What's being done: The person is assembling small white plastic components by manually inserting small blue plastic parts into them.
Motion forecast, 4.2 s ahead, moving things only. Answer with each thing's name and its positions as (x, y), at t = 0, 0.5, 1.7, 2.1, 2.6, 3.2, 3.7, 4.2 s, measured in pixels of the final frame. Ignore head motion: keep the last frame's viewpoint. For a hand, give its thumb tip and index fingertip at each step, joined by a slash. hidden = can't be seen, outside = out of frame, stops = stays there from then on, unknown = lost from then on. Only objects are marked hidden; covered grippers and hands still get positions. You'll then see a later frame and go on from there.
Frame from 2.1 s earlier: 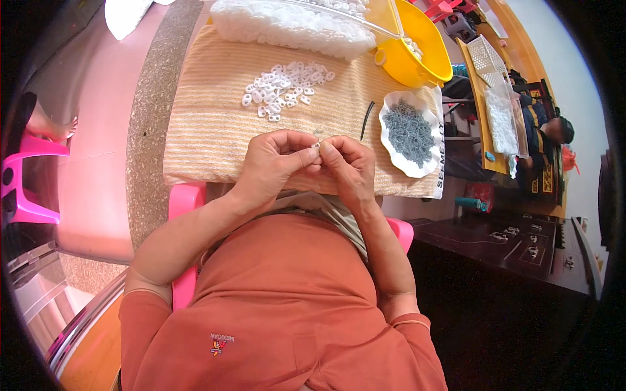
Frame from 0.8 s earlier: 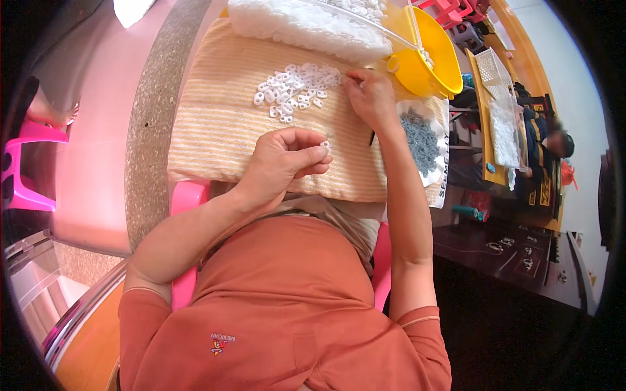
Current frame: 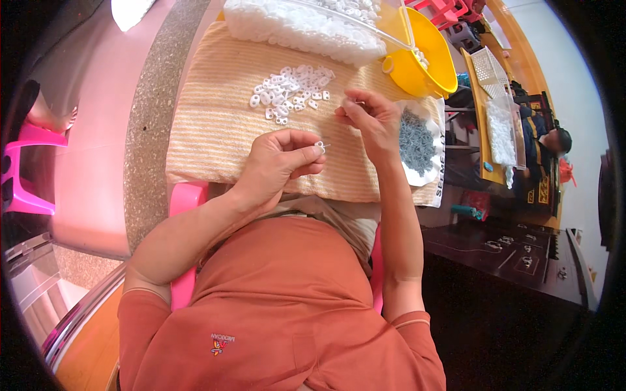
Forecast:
white oval plastic shell: (347, 103) (354, 123) (329, 150) (327, 148) (331, 150) (329, 150) (328, 147) (329, 144)
right hand: (348, 104)/(346, 94) (353, 131)/(353, 115) (335, 147)/(322, 140) (332, 148)/(327, 141) (331, 154)/(328, 140) (332, 153)/(329, 144) (329, 155)/(324, 139) (333, 149)/(326, 134)

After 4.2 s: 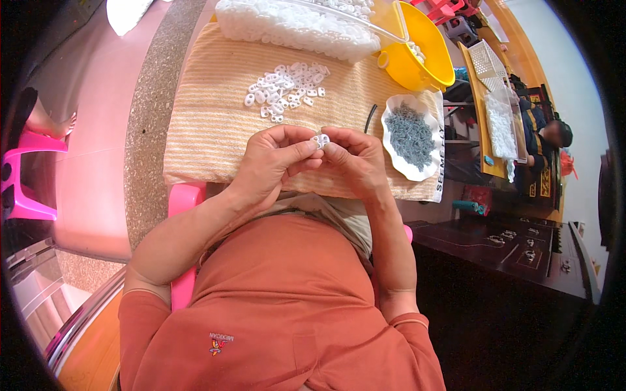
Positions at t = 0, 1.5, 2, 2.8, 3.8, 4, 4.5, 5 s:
small white plastic insert: (317, 141) (315, 143) (315, 144) (317, 144) (324, 147) (326, 149) (328, 153) (329, 156)
white oval plastic shell: (324, 140) (329, 138) (329, 139) (324, 143) (329, 146) (331, 149) (332, 153) (331, 156)
left hand: (311, 142)/(315, 138) (312, 144)/(313, 138) (312, 144)/(312, 139) (313, 146)/(315, 140) (319, 150)/(320, 142) (322, 150)/(321, 145) (325, 155)/(323, 153) (324, 158)/(322, 158)
right hand: (329, 146)/(322, 131) (334, 144)/(329, 129) (334, 144)/(328, 130) (329, 148)/(323, 134) (334, 152)/(328, 137) (337, 155)/(329, 139) (336, 162)/(330, 145) (332, 168)/(327, 150)

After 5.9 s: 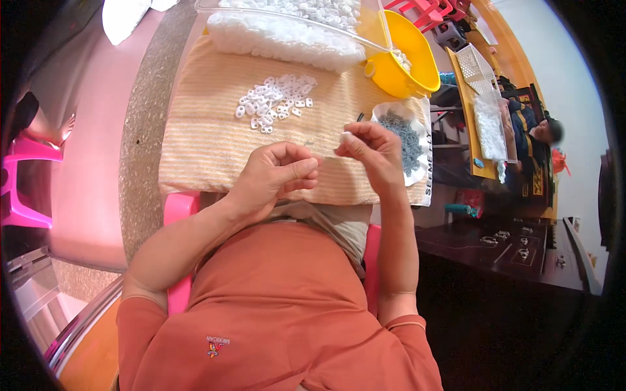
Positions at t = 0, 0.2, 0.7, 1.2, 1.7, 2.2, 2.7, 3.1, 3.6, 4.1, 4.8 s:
tiny blue-gray plastic spring: (309, 143) (309, 143) (309, 143) (307, 141) (321, 139) (319, 157) (318, 164) (325, 148) (329, 145) (329, 144) (327, 139)
left hand: (310, 161)/(311, 159) (312, 165)/(313, 163) (328, 201)/(328, 193) (333, 220)/(331, 214) (326, 193)/(323, 190) (311, 164)/(313, 162) (305, 162)/(306, 158) (300, 132)/(299, 126) (292, 116)/(285, 111) (298, 110)/(295, 104) (290, 114)/(295, 106)
right hand: (348, 136)/(345, 130) (392, 100)/(392, 92) (352, 118)/(352, 110) (316, 145)/(313, 135) (326, 144)/(323, 134) (321, 160)/(321, 155) (318, 167)/(314, 163) (323, 151)/(319, 146) (322, 150)/(319, 145) stops

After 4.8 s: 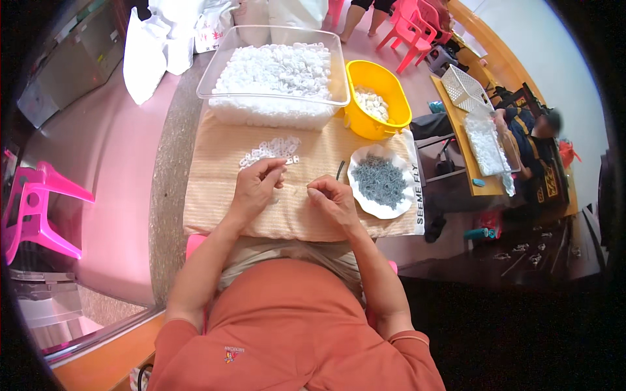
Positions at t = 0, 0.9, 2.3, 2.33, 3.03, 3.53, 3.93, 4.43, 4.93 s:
small white plastic insert: (285, 166) (286, 174) (287, 183) (287, 182) (291, 185) (297, 185) stops
left hand: (280, 170)/(284, 163) (283, 178)/(285, 173) (285, 187)/(287, 181) (285, 187)/(287, 181) (289, 187)/(290, 184) (293, 188)/(296, 183) stops

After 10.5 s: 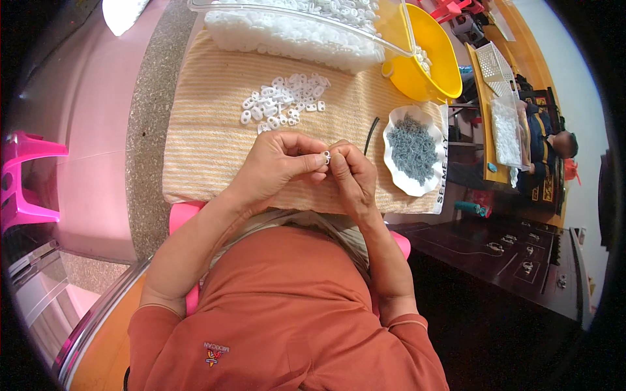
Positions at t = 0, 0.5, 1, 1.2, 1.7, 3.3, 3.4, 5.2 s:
small white plastic insert: (327, 156) (326, 159) (327, 156) (327, 154) (328, 155) (328, 154) (328, 154) (310, 128)
left hand: (322, 159)/(326, 152) (322, 163)/(326, 155) (325, 162)/(329, 153) (322, 158)/(328, 151) (324, 158)/(329, 151) (325, 157)/(329, 150) (324, 157)/(328, 150) (307, 129)/(308, 123)
right hand: (335, 153)/(329, 164) (331, 160)/(334, 163) (332, 161)/(332, 160) (333, 157)/(330, 162) (336, 157)/(329, 160) (335, 159)/(329, 154) (336, 158)/(329, 154) (334, 101)/(332, 95)

